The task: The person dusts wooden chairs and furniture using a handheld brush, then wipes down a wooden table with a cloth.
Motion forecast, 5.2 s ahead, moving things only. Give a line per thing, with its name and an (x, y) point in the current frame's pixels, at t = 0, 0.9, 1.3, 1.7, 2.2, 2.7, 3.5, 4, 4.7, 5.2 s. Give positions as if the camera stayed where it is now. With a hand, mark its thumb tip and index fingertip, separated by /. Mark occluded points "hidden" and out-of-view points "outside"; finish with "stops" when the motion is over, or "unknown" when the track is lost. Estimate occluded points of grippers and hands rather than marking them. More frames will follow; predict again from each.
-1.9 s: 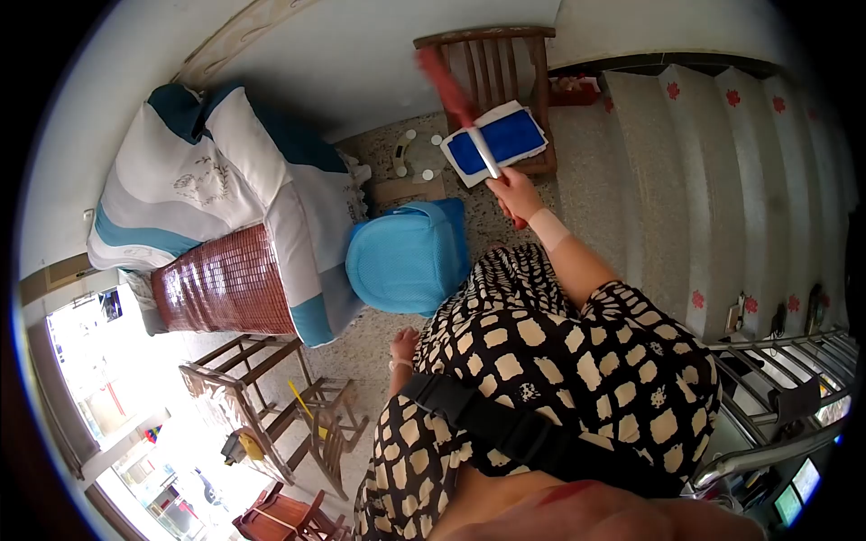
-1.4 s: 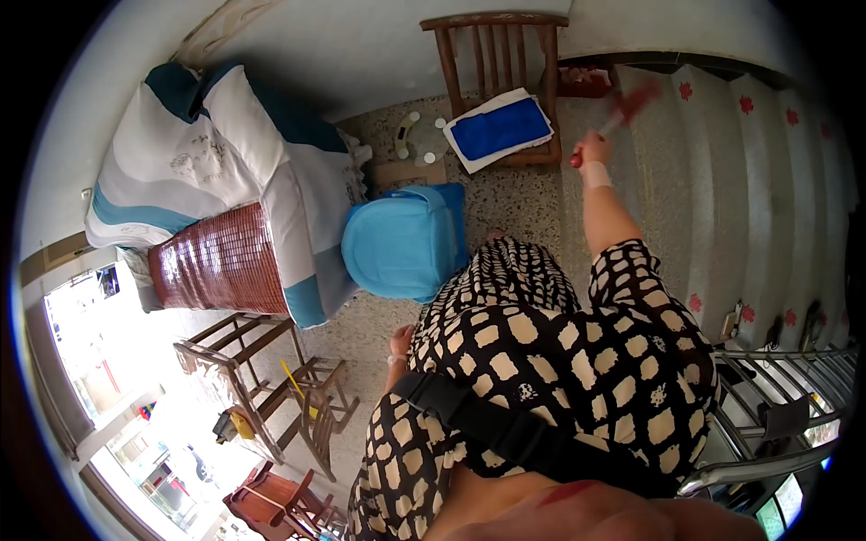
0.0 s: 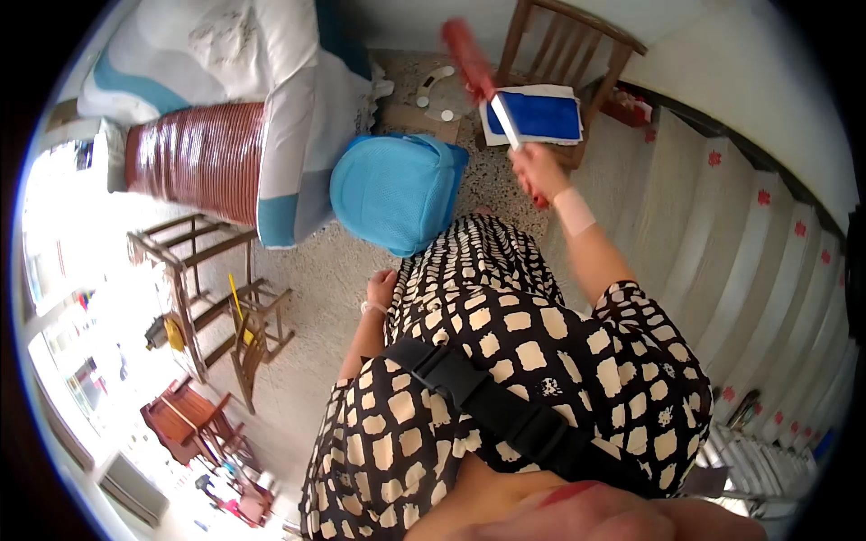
red hand brush: (494, 104) (435, 101) (329, 226) (345, 180) (330, 207) (309, 193) (198, 254) (175, 229) (143, 234) (135, 260)
left hand: (396, 272)/(395, 273) (373, 299)/(375, 296) (354, 357)/(358, 355) (354, 376)/(356, 373) (339, 350)/(340, 348) (338, 339)/(340, 338) (278, 349)/(283, 348) (269, 350)/(275, 349) (221, 301)/(226, 302) (217, 294)/(226, 295)
right hand: (513, 152)/(518, 162) (427, 155)/(426, 163) (333, 264)/(338, 268) (326, 230)/(329, 237) (312, 237)/(315, 245) (298, 226)/(300, 234) (208, 291)/(212, 292) (183, 264)/(188, 264) (147, 246)/(152, 243) (133, 263)/(135, 260)

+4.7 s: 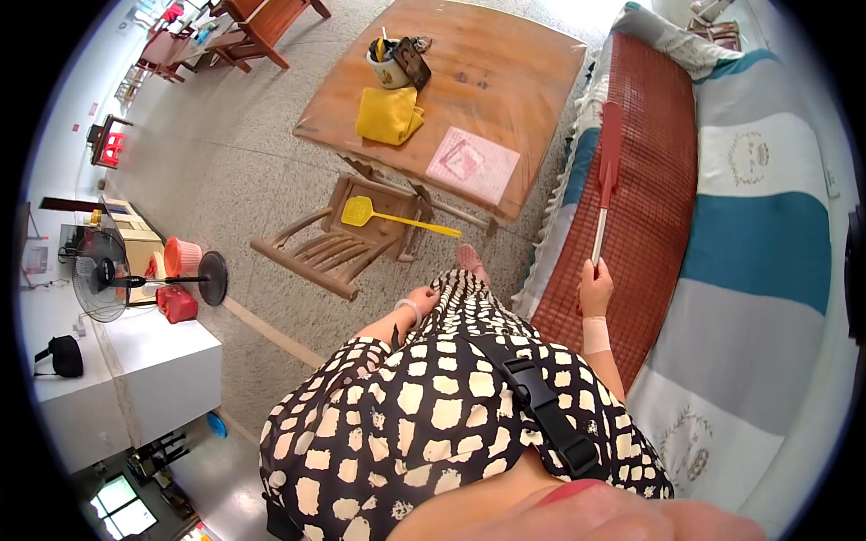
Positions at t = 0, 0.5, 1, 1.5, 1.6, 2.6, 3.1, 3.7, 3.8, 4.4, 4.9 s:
red hand brush: (605, 203) (560, 109) (491, 42) (453, 18) (449, 15) (459, 17) stops
yellow cloth: (388, 115) (388, 115) (388, 115) (388, 115) (388, 115) (405, 121) (547, 40) (540, 32) (541, 31) (540, 25) (535, 28)
left hand: (437, 298)/(433, 297) (445, 263)/(438, 267) (466, 274)/(468, 281) (489, 230)/(489, 235) (493, 226)/(492, 233) (417, 141)/(414, 145) (528, 64)/(522, 60) (564, 121)/(568, 125) (561, 120)/(563, 125) (555, 127)/(554, 129) (556, 142)/(555, 142)
right hand: (590, 261)/(587, 263) (572, 149)/(573, 148) (524, 64)/(524, 64) (500, 18)/(500, 13) (494, 10)/(494, 1) (537, 72)/(535, 73) (543, 46)/(503, 23) (537, 42)/(519, 27) stops

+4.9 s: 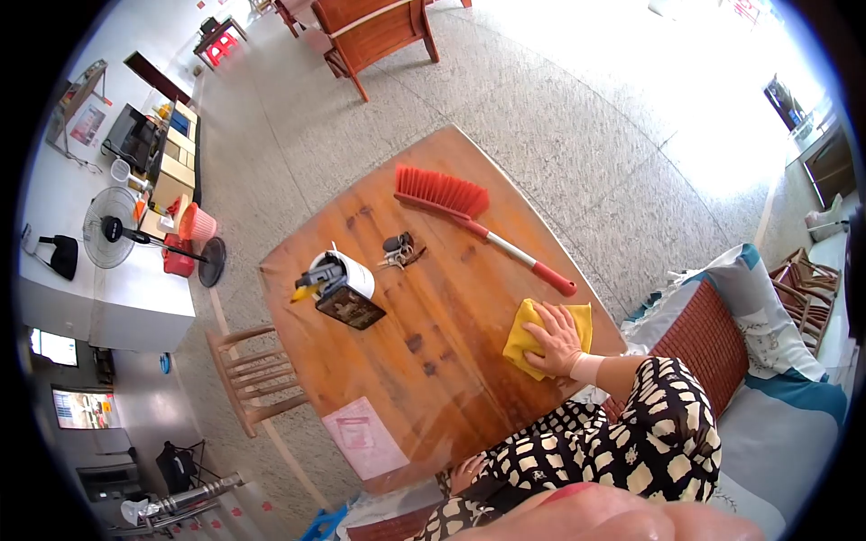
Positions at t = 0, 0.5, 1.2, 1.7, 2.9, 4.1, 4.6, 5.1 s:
yellow cloth: (545, 337) (548, 344) (552, 349) (553, 348) (513, 432) (519, 408) (507, 354) (474, 408)
left hand: (485, 449)/(484, 448) (492, 455)/(491, 453) (521, 473)/(521, 472) (535, 452)/(529, 445) (481, 450)/(482, 447) (440, 409)/(439, 406) (482, 421)/(476, 410) (493, 399)/(455, 391)
right hand: (531, 354)/(529, 325) (533, 356)/(533, 329) (540, 366)/(543, 341) (542, 363)/(544, 340) (498, 451)/(486, 431) (502, 427)/(496, 405) (484, 370)/(495, 341) (509, 381)/(501, 370)

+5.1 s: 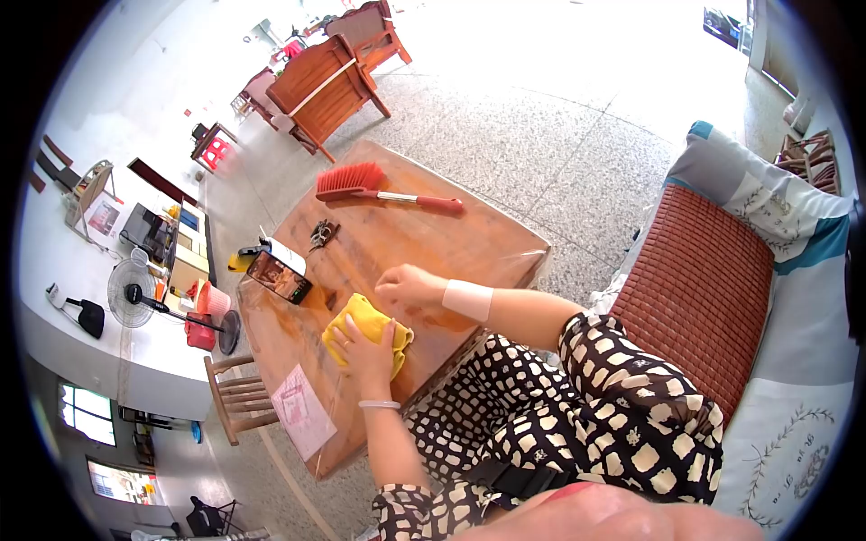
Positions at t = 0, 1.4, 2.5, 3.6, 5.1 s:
yellow cloth: (367, 337) (344, 391) (383, 307) (361, 266) (322, 415)
left hand: (389, 328)/(344, 320) (359, 388)/(332, 371) (405, 299)/(376, 277) (376, 249)/(344, 243) (326, 407)/(299, 397)
right hand: (381, 289)/(381, 287) (426, 222)/(423, 224) (482, 210)/(487, 185) (502, 255)/(499, 251) (499, 231)/(504, 219)

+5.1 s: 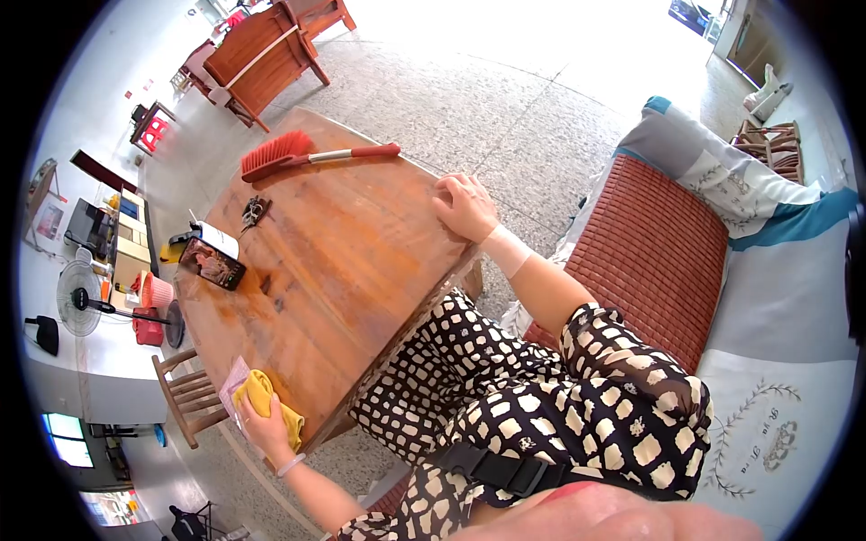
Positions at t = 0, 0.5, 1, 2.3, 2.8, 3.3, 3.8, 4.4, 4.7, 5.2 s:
yellow cloth: (269, 410) (326, 405) (314, 288) (284, 378) (302, 337) (294, 272) (324, 374) (260, 374) (253, 372) (252, 371)
left hand: (272, 400)/(244, 393) (348, 403)/(314, 384) (335, 274)/(300, 256) (294, 367)/(268, 356) (323, 319)/(291, 301) (311, 250)/(284, 239) (346, 368)/(321, 342) (270, 354)/(244, 347) (265, 356)/(239, 348) (262, 354)/(239, 347)
right hand: (439, 201)/(444, 188) (440, 202)/(443, 195) (439, 197)/(442, 190) (440, 197)/(440, 194) (427, 209)/(428, 204) (427, 206)/(429, 202) (430, 208)/(433, 204) (385, 212)/(383, 204) (251, 250)/(220, 262) (215, 201)/(202, 178)

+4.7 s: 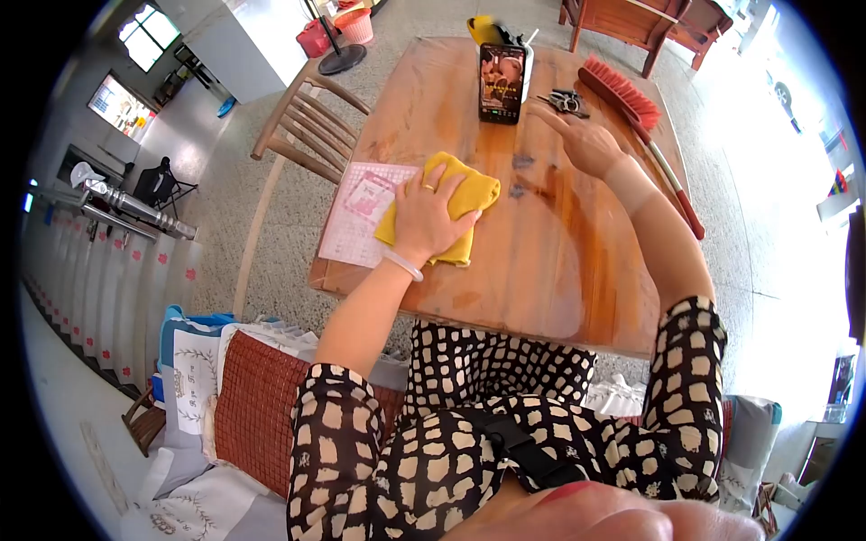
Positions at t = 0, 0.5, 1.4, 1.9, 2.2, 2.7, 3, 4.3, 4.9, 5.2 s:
yellow cloth: (442, 207) (444, 205) (547, 206) (527, 321) (418, 233) (389, 146) (390, 156) (564, 182) (542, 311) (467, 250)
left hand: (472, 212)/(461, 176) (472, 208)/(463, 175) (580, 218)/(568, 177) (543, 346)/(562, 307) (442, 236)/(428, 197) (408, 140)/(379, 122) (411, 155)/(388, 132) (595, 190)/(580, 152) (555, 334)/(576, 293) (490, 263)/(484, 220)
right hand: (571, 139)/(542, 106) (611, 79)/(628, 55) (681, 208)/(686, 191) (685, 219)/(688, 205) (685, 219)/(687, 206) (678, 215)/(677, 204) (676, 211)/(675, 202) (677, 217)/(676, 209) stops

